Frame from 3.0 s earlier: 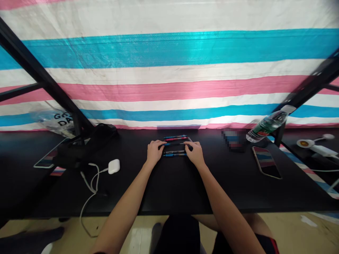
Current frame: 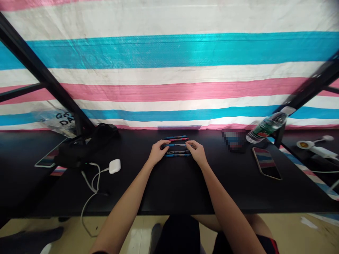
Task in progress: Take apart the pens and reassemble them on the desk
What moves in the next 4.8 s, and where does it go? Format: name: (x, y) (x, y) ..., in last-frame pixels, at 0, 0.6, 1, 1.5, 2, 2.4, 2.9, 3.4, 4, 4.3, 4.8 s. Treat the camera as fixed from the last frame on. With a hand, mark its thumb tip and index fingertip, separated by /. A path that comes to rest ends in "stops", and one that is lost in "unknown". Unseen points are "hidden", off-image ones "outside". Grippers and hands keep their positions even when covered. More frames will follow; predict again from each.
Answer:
right hand: (186, 144)/(185, 144) (187, 143)/(185, 141) (187, 142)/(186, 148) (188, 141)/(186, 147) (189, 140)/(187, 146) (189, 140)/(187, 145) (189, 140)/(187, 145) (190, 140)/(187, 140) (192, 139)/(188, 139) (193, 139)/(188, 139) (189, 141)/(185, 144)

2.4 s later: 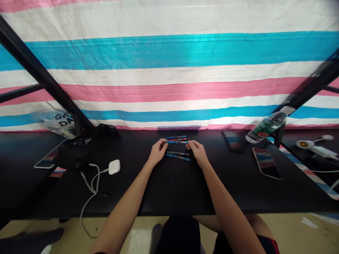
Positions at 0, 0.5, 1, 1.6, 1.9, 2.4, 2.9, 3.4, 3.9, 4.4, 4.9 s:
blue pen with rubber grip: (177, 143) (178, 143) (178, 142) (179, 142) (179, 142) (179, 145) (177, 148) (178, 151) stops
left hand: (168, 143)/(169, 144) (168, 144)/(169, 144) (168, 144)/(169, 143) (168, 145)/(170, 144) (169, 145)/(170, 144) (168, 147)/(170, 146) (174, 153)/(174, 148) (176, 155)/(176, 151) (167, 144)/(168, 142) (167, 144)/(167, 142) (164, 144)/(166, 142)
right hand: (189, 141)/(187, 146) (189, 141)/(187, 146) (190, 140)/(186, 140) (192, 139)/(187, 140) (193, 139)/(188, 139) (189, 141)/(185, 144) (184, 147)/(181, 149) (185, 147)/(181, 149) (189, 144)/(187, 139) stops

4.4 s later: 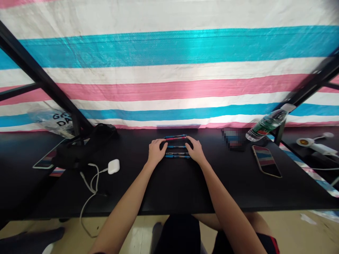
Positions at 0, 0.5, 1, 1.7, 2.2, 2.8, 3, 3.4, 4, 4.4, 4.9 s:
red pen with rubber grip: (176, 138) (175, 140) (177, 140) (176, 141) (178, 141) (177, 141) (177, 142) (177, 141) (177, 141) (177, 142) (169, 140)
right hand: (186, 144)/(185, 137) (188, 144)/(186, 137) (190, 143)/(187, 139) (189, 141)/(187, 139) (189, 140)/(187, 140) (189, 140)/(187, 140) (188, 140)/(186, 140) (189, 140)/(187, 140) (189, 140)/(188, 140) (189, 140)/(187, 140) (192, 139)/(191, 139)

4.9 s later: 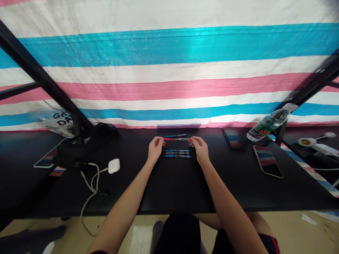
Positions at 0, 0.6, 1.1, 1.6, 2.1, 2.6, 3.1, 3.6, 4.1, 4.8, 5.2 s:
red pen with rubber grip: (169, 140) (167, 139) (167, 139) (168, 140) (166, 140) (168, 140) (169, 145) (171, 146) (165, 136) (163, 138) (160, 137)
clear pen barrel with red end: (185, 140) (187, 140) (187, 141) (187, 141) (186, 140) (187, 137) (186, 138) (186, 138) (189, 137) (195, 135) (196, 135)
thin red pen refill: hidden (175, 141) (176, 141) (177, 142) (183, 145) stops
left hand: (163, 138)/(164, 141) (163, 139)/(165, 138) (162, 138)/(165, 138) (164, 138)/(166, 138) (162, 139)/(164, 138) (165, 141)/(163, 141) (164, 144)/(167, 143) (167, 146)/(170, 144) (163, 138)/(163, 134) (162, 136)/(159, 141) (160, 137)/(161, 136)

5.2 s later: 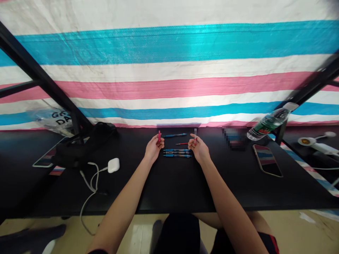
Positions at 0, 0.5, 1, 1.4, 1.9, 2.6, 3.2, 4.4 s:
red pen with rubber grip: (159, 137) (163, 136) (163, 137) (164, 138) (161, 138) (166, 138) (168, 138) (171, 140)
clear pen barrel with red end: (195, 135) (198, 135) (198, 142) hidden hidden hidden hidden hidden
thin red pen refill: (183, 144) (183, 144) (183, 144) (184, 144) (183, 139) (181, 136) (179, 137) (179, 139)
left hand: (160, 136)/(161, 135) (164, 139)/(164, 136) (164, 138)/(166, 137) (164, 139)/(167, 138) (161, 135)/(165, 138) (166, 138)/(165, 140) (167, 140)/(167, 139) (169, 141)/(169, 140)
right hand: (196, 136)/(192, 135) (197, 138)/(196, 138) (199, 145)/(198, 141) (192, 144)/(191, 142) (192, 141)/(191, 142) (190, 139)/(189, 139) (193, 137)/(189, 136) (194, 140)/(190, 137)

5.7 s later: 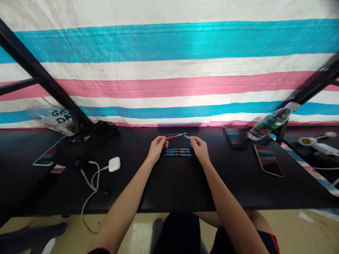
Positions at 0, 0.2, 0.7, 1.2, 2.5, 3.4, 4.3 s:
red pen with rubber grip: (171, 138) (171, 139) (177, 141) (178, 140) stops
left hand: (167, 137)/(167, 140) (168, 138)/(168, 140) (168, 138)/(167, 145) (169, 138)/(169, 145) (169, 138)/(169, 140) (170, 139)/(170, 143) (173, 141)/(173, 143)

